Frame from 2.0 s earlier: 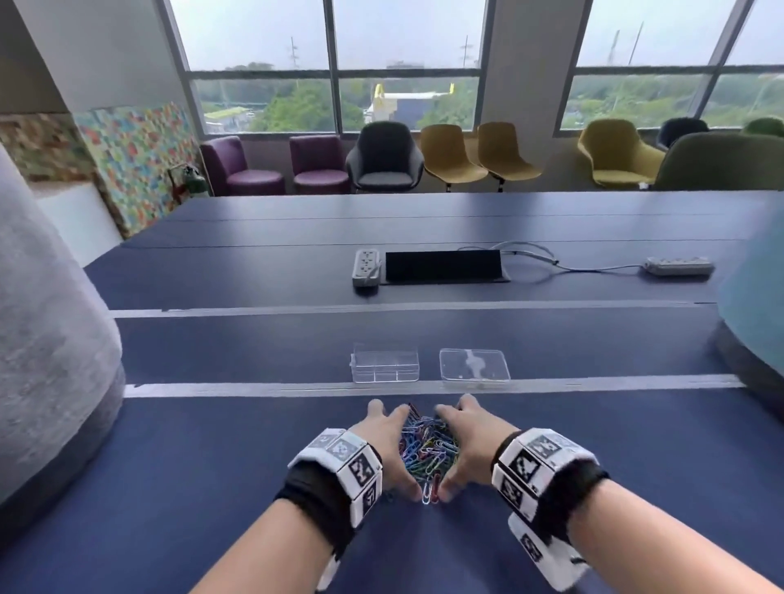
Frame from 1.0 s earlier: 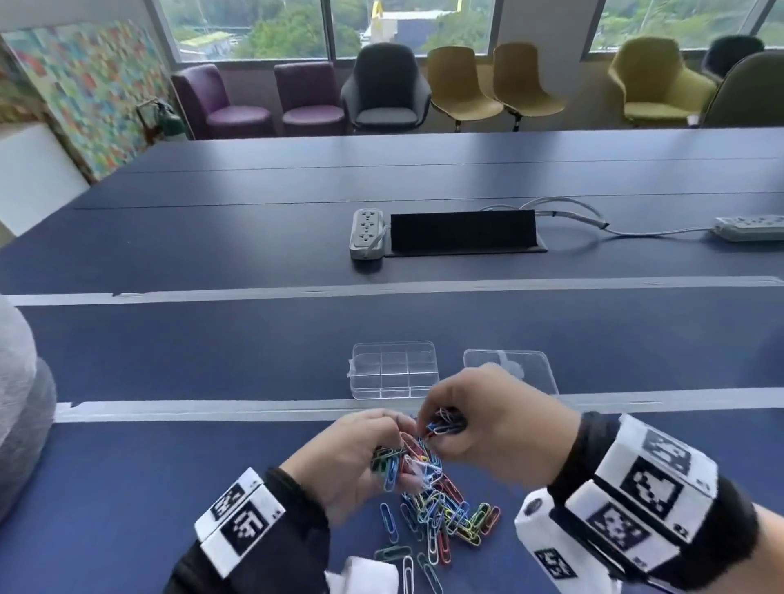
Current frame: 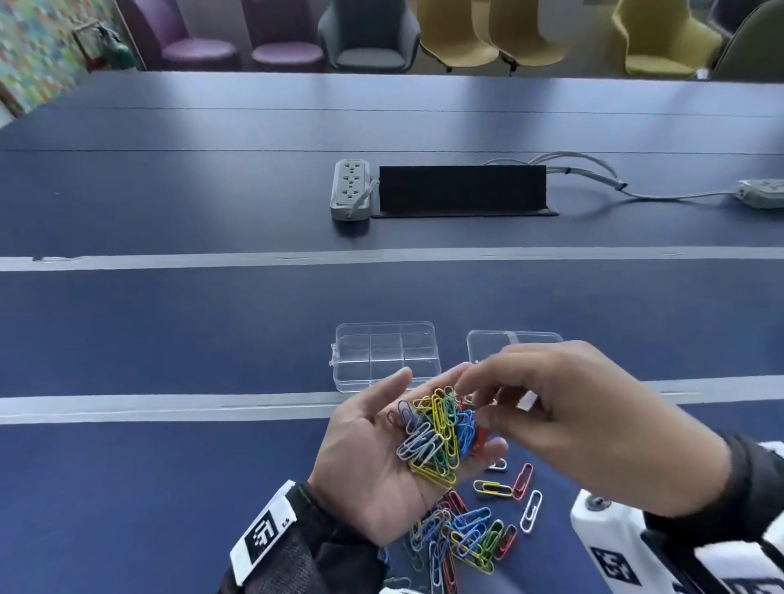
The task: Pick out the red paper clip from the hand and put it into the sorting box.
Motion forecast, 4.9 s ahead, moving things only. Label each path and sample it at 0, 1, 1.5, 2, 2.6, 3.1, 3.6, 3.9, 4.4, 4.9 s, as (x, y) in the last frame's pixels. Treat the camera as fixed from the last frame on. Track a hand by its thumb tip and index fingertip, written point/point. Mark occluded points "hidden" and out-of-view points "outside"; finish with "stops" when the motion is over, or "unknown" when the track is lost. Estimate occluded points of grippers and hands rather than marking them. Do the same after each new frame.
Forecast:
bunch of colored paper clips: (435, 435) (420, 442) (406, 430) (406, 431) (411, 440) (411, 443) stops
red paper clips: (479, 437) (464, 436) (446, 422) (444, 416) (458, 424) (440, 355) (420, 368) stops
left hand: (415, 377)/(481, 377) (406, 399)/(461, 383) (386, 389)/(438, 373) (385, 390)/(435, 371) (389, 395)/(442, 379) (383, 392)/(448, 377) (382, 390)/(449, 376) (385, 391)/(453, 378) (379, 392)/(451, 380) (373, 388)/(447, 379)
right hand: (475, 412)/(446, 398) (457, 396)/(428, 388) (457, 406)/(434, 406) (449, 420)/(441, 402) (462, 435)/(449, 419) (445, 353)/(444, 347) (412, 345)/(407, 352) (440, 343)/(402, 359) (449, 402)/(425, 395) (448, 380)/(433, 377)

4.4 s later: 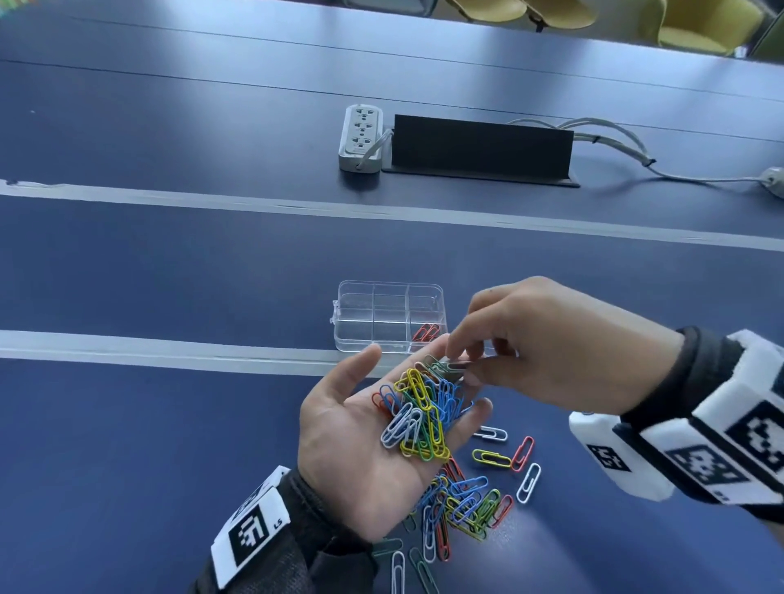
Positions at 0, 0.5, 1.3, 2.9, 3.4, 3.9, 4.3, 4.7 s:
bunch of colored paper clips: (419, 410) (421, 410) (423, 425) (417, 422) (413, 426) (409, 430) (413, 418) (415, 410)
silver paper clips: hidden hidden hidden hidden hidden hidden (382, 367) (396, 349)
left hand: (385, 353)/(461, 346) (379, 348)/(457, 345) (368, 338)/(449, 346) (380, 348)/(450, 347) unknown
right hand: (458, 369)/(434, 361) (460, 346)/(445, 342) (402, 383)/(388, 391) (390, 378)/(394, 388) (398, 419)/(354, 414) (382, 416)/(351, 426) (388, 361)/(366, 365) (395, 346)/(372, 349)

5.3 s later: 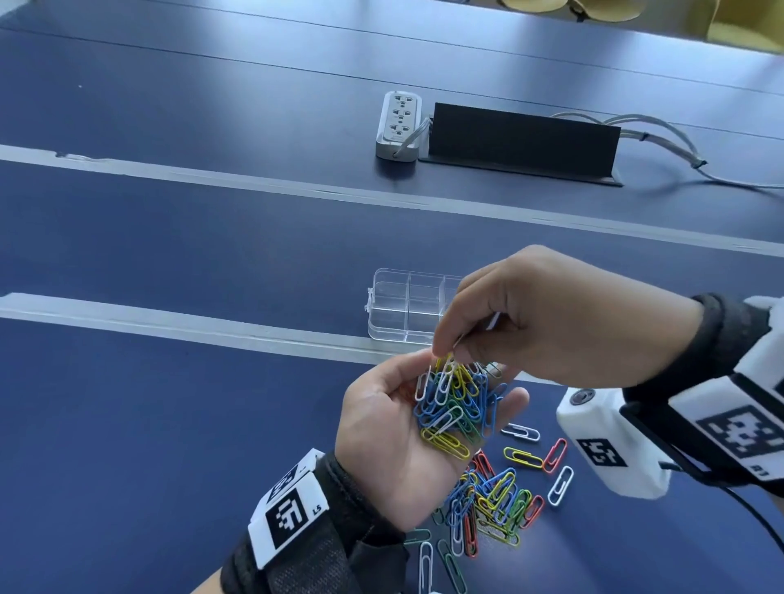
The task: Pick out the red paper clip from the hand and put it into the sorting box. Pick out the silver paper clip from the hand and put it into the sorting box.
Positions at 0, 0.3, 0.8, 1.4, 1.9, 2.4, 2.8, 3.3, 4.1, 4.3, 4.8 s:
bunch of colored paper clips: (452, 404) (451, 414) (444, 423) (447, 418) (432, 408) (447, 402) (442, 398) (442, 396) (438, 391) (425, 392) (427, 391)
silver paper clips: hidden hidden hidden hidden hidden (445, 333) (435, 328) (423, 323) stops
left hand: (446, 356)/(491, 348) (439, 357)/(456, 348) (430, 360)/(442, 360) (435, 357)/(461, 352) (428, 356)/(458, 364) (443, 355)/(480, 343) (432, 356)/(483, 328) (429, 351)/(482, 323) (414, 344)/(475, 320) (406, 345)/(465, 323) (407, 347)/(464, 322)
right hand: (450, 350)/(425, 358) (445, 389)/(418, 394) (441, 409)/(435, 418) (440, 388)/(437, 401) (432, 410)/(428, 403) (444, 336)/(438, 349) (419, 297)/(437, 307) (459, 293)/(438, 305) (467, 340)/(461, 341) (464, 408)/(438, 415) (480, 417)/(472, 426)

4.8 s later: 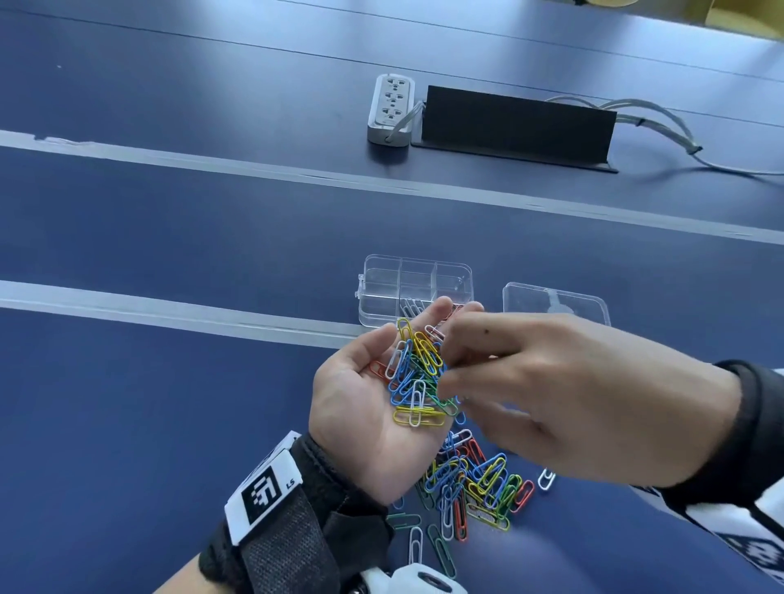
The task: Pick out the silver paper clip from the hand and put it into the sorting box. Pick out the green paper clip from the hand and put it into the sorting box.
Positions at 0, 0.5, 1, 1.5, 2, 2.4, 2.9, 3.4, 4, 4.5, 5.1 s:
bunch of colored paper clips: (418, 377) (420, 381) (422, 383) (424, 385) (421, 385) (419, 385) (427, 385) (432, 385) (429, 382) (431, 378) (419, 376)
green paper clips: hidden hidden (439, 388) (444, 385) (444, 386) (438, 387) (448, 311) (455, 252) (448, 282) stops
left hand: (398, 333)/(456, 308) (408, 336)/(464, 311) (414, 342)/(465, 326) (416, 340)/(470, 323) (417, 340)/(466, 323) (418, 341)/(467, 313) (420, 338)/(458, 329) (426, 342)/(475, 312) (422, 340)/(472, 308) (414, 333)/(473, 301) (409, 330)/(467, 298)
right hand: (471, 402)/(462, 411) (453, 423)/(445, 414) (444, 412)/(438, 401) (447, 411)/(444, 400) (446, 404)/(453, 406) (448, 403)/(461, 416) (476, 385)/(483, 396) (469, 250)/(471, 268) (457, 261)/(439, 261) (460, 307)/(439, 312) (458, 407)/(450, 404)

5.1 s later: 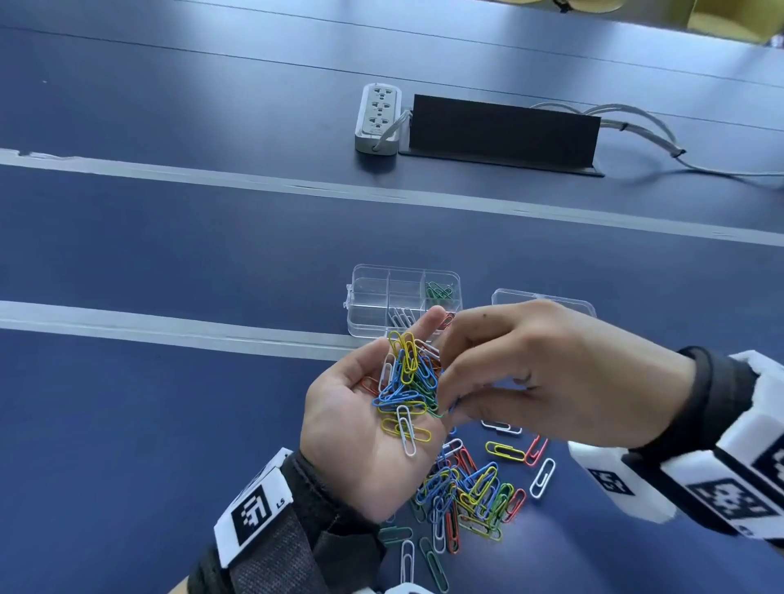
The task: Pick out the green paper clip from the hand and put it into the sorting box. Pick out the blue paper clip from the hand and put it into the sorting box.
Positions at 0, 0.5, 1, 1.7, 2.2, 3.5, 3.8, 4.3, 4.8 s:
blue paper clips: hidden (465, 380) (453, 378) (452, 386) (444, 387) (402, 288) stops
left hand: (397, 341)/(454, 307) (397, 341)/(454, 308) (396, 341)/(450, 315) (398, 349)/(450, 322) (398, 346)/(447, 319) (395, 343)/(449, 311) (400, 340)/(461, 314) (397, 338)/(429, 335) (397, 335)/(431, 341)
right hand: (447, 418)/(438, 415) (468, 387)/(456, 392) (462, 387)/(428, 376) (462, 390)/(449, 383) (453, 386)/(438, 384) (411, 254)/(391, 264) (422, 295)/(402, 303) (438, 382)/(423, 384) (436, 380)/(433, 382)

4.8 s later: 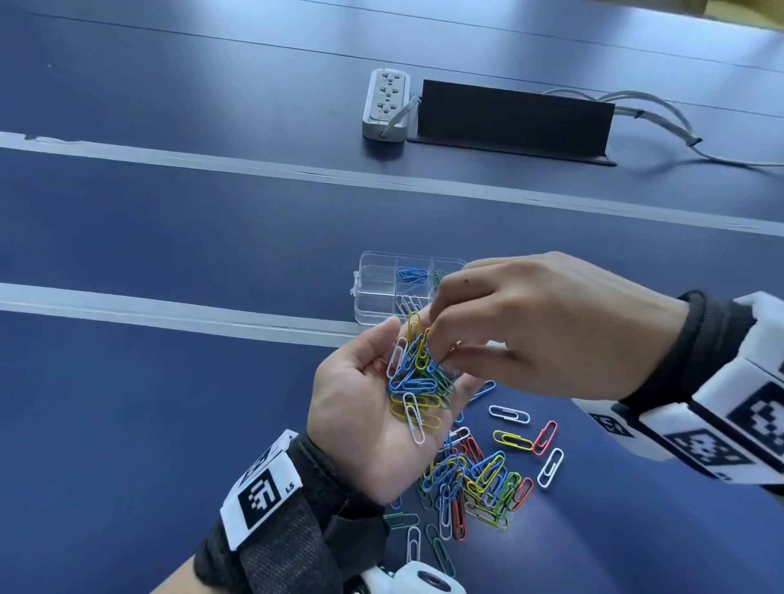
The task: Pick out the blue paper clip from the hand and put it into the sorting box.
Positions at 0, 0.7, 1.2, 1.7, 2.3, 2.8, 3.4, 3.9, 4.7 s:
bunch of colored paper clips: (418, 377) (428, 396) (428, 394) (427, 395) (422, 406) (427, 399) (418, 375) (412, 371) (413, 381)
blue paper clips: hidden hidden hidden hidden (421, 376) (406, 352) (385, 261) (373, 275) (373, 275)
left hand: (405, 320)/(441, 326) (396, 320)/(458, 323) (409, 319)/(454, 319) (408, 325)/(430, 326) (406, 332)/(414, 340) (416, 334)/(438, 320) (396, 323)/(457, 296) (389, 320)/(451, 289) (383, 323)/(449, 299)
right hand: (445, 366)/(442, 368) (433, 366)/(412, 357) (423, 355)/(402, 363) (432, 370)/(405, 369) (427, 397)/(409, 388) (408, 355)/(403, 352) (389, 258)/(386, 262) (382, 261)/(371, 260) (438, 363)/(418, 358)

